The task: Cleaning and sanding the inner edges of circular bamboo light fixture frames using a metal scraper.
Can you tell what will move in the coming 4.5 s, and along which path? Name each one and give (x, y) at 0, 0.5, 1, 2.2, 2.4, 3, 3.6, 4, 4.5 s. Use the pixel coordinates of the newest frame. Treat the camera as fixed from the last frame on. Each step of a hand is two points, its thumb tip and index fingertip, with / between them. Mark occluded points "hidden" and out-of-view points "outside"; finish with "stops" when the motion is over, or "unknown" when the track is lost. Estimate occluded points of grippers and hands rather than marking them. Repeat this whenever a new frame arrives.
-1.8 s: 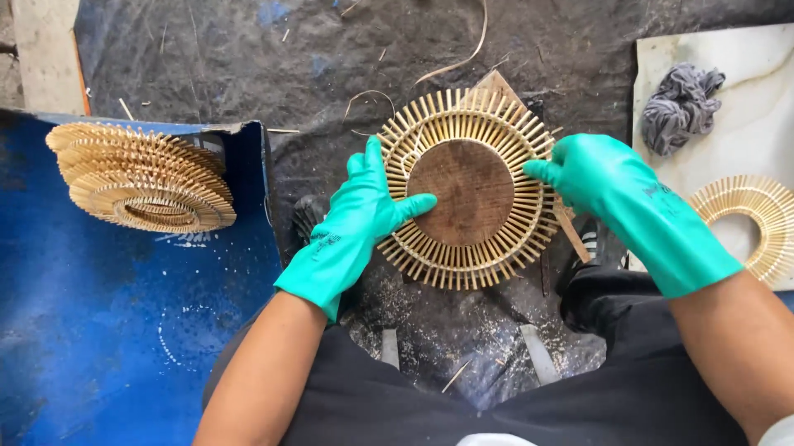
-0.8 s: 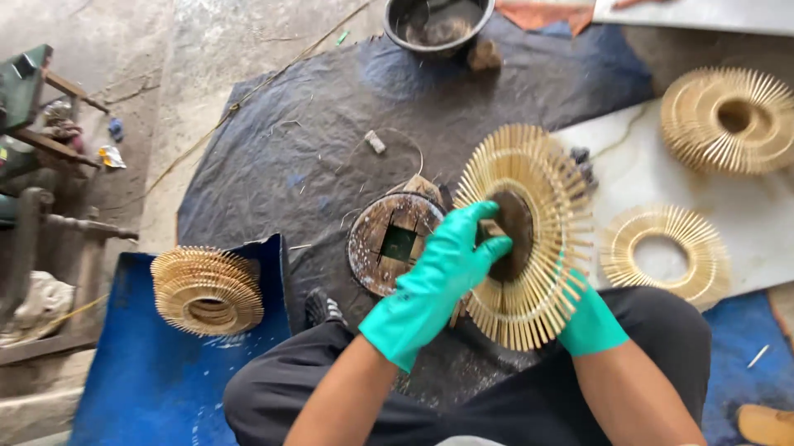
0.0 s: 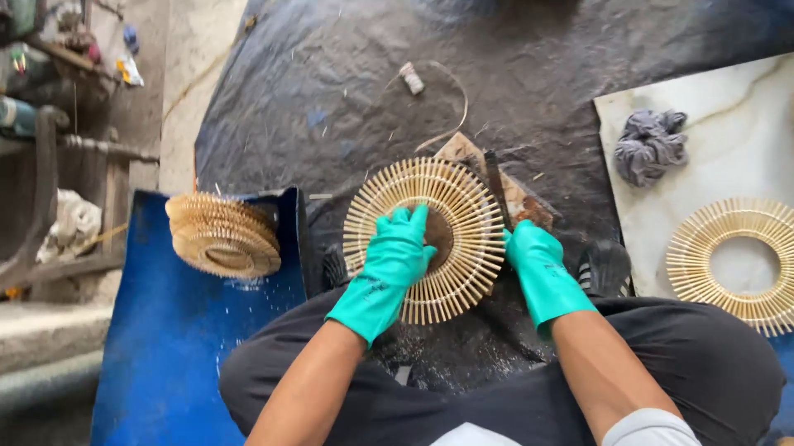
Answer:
spoked bamboo ring frame: (424, 239) (407, 232) (402, 229) (423, 225) (420, 225) (414, 225) (417, 228) (418, 226) (416, 220)
wooden disc with square peg: (428, 238) (409, 229) (406, 226) (428, 223) (425, 223) (415, 223) (419, 225) (421, 223) (418, 216)
long metal scraper: (506, 225) (510, 233) (558, 261) (540, 338) (546, 337) (542, 333) (543, 339) (538, 340) (536, 336)
left hand: (431, 254)/(421, 207) (422, 277)/(426, 205) (428, 248)/(405, 190) (445, 268)/(435, 192) (439, 267)/(428, 189) (431, 250)/(436, 189) (451, 255)/(447, 199) (451, 259)/(441, 187) (454, 246)/(446, 189)
right hand: (502, 232)/(524, 235) (515, 225)/(521, 233) (560, 212)/(539, 232) (540, 298)/(525, 300) (551, 296)/(535, 297) (541, 301)/(526, 303) (535, 300)/(519, 305) (537, 299)/(521, 303) (533, 303)/(515, 307)

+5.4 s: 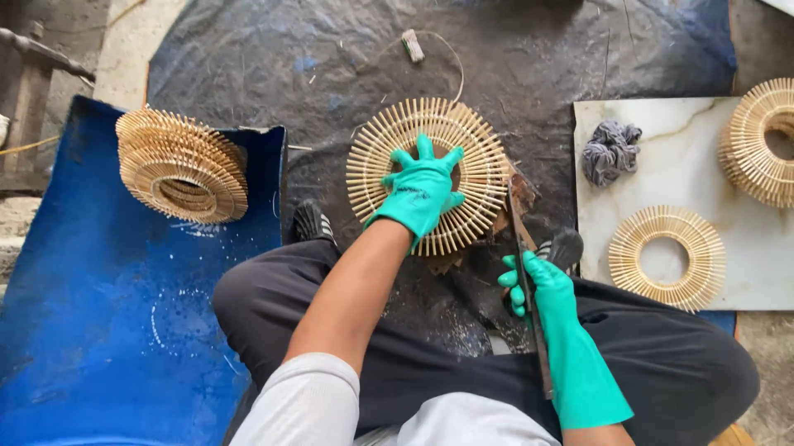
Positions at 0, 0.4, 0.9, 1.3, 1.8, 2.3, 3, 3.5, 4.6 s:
left hand: (461, 203)/(459, 152) (458, 208)/(450, 142) (464, 205)/(465, 155) (459, 210)/(458, 146) (461, 206)/(465, 149) (463, 206)/(455, 140) (462, 198)/(459, 146) (458, 210)/(454, 142) (450, 218)/(466, 153)

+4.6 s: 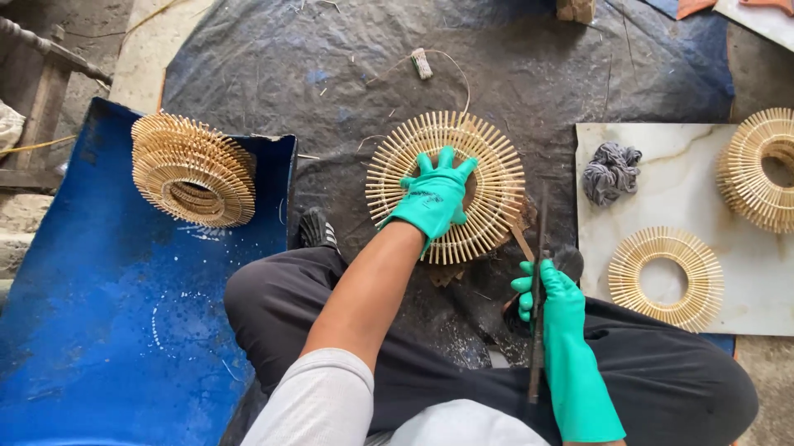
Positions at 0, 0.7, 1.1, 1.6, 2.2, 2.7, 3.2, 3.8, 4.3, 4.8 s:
long metal scraper: (537, 294) (541, 298) (537, 296) (546, 296) (534, 316) (532, 309) (540, 306) (536, 302) (540, 305) (542, 307)
left hand: (458, 226)/(477, 163) (472, 215)/(470, 149) (474, 214)/(477, 161) (467, 217)/(480, 166) (467, 221)/(476, 165) (475, 214)/(477, 162) (466, 227)/(475, 164) (478, 217)/(482, 171) (469, 227)/(476, 166) (478, 223)/(483, 174)
right hand: (544, 261)/(523, 265) (542, 260)/(521, 266) (543, 261)/(524, 267) (544, 261)/(525, 269) (539, 278)/(520, 285) (539, 273)/(516, 278) (553, 272)/(530, 275) (542, 270)/(519, 275) stops

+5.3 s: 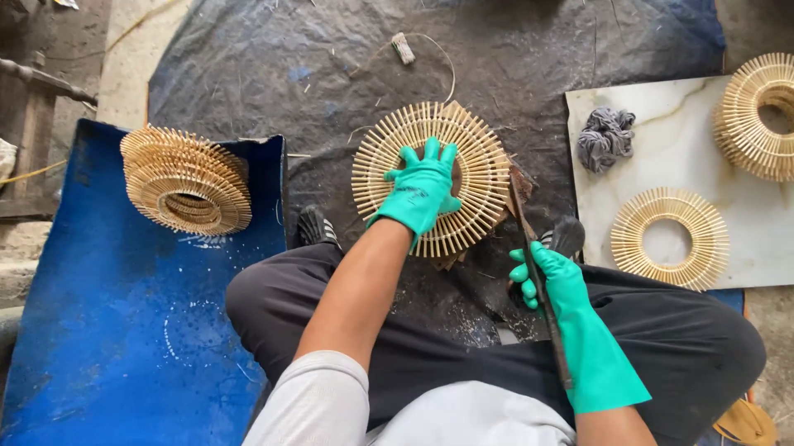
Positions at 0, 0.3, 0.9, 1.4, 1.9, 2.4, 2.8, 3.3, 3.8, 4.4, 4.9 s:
wooden disc with square peg: (432, 177) (435, 181) (433, 179) (436, 181) (435, 176) (432, 175) (431, 172) (437, 178) (435, 171) (433, 172) (447, 188)
left hand: (457, 208)/(453, 147) (456, 217)/(461, 154) (455, 212)/(448, 146) (459, 213)/(460, 158) (452, 215)/(453, 145) (458, 208)/(458, 152) (446, 215)/(449, 143) (431, 222)/(453, 159) (412, 201)/(429, 149) (404, 199)/(436, 148) (391, 198)/(350, 176)
right hand: (539, 250)/(517, 258) (544, 244)/(524, 252) (543, 246)/(522, 254) (540, 245)/(519, 255) (536, 249)/(516, 260) (542, 246)/(520, 253) (539, 245)/(518, 252) (537, 242)/(519, 251) (531, 238)/(510, 246) (530, 231)/(512, 241) (540, 229)/(519, 241)

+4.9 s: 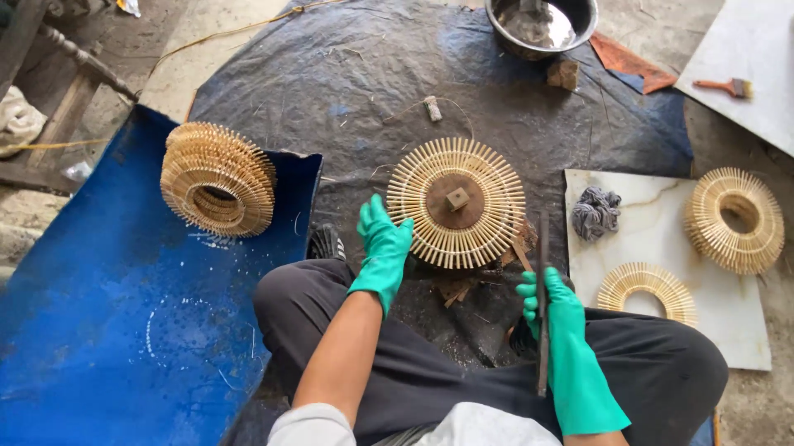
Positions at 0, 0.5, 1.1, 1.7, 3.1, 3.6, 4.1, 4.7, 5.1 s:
spoked bamboo ring frame: (455, 203) (452, 211) (489, 208) (646, 291) hidden hidden hidden (666, 328) (666, 328)
long metal scraper: (543, 304) (538, 160) (647, 166) (608, 169) hidden hidden hidden (571, 262) (545, 254)
spoked bamboo ring frame: (216, 197) (216, 197) (216, 197) hidden (208, 222) (173, 263) (260, 210) (489, 242) (466, 235)
left hand: (407, 222)/(373, 195) (413, 230)/(413, 222) (419, 236)/(420, 226) (580, 278)/(582, 273) (264, 204)/(206, 219) (158, 286)/(153, 283) (189, 271)/(187, 252) (439, 296)/(462, 276) (405, 256)/(378, 230)
right hand: (543, 269)/(521, 279) (501, 179)/(514, 166) (638, 163)/(630, 162) (608, 187)/(601, 189) unknown

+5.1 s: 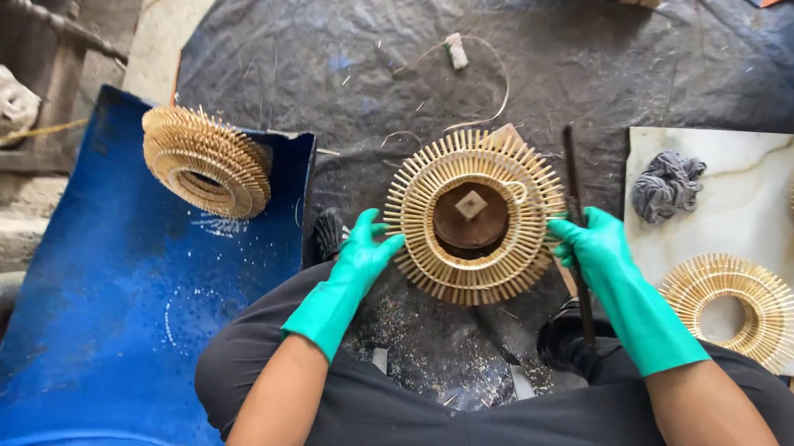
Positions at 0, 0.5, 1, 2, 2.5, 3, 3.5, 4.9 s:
long metal scraper: (578, 235) (577, 213) (568, 220) (606, 200) hidden hidden hidden hidden
spoked bamboo ring frame: (474, 216) (468, 207) (466, 204) (474, 213) (477, 217) (474, 212) (478, 227) (492, 235)
left hand: (403, 238)/(375, 206) (402, 231)/(397, 213) (453, 232)/(445, 187) (465, 240)/(478, 200) (488, 262)/(494, 196) (485, 257)/(499, 196) (484, 269)/(502, 203) (479, 270)/(499, 204)
right hand: (553, 223)/(561, 222) (549, 204)/(556, 205) (532, 202)/(560, 203) (570, 201)/(599, 210) (521, 211)/(557, 209) (519, 220)/(566, 214) (527, 231)/(544, 232) (581, 238)/(578, 248)

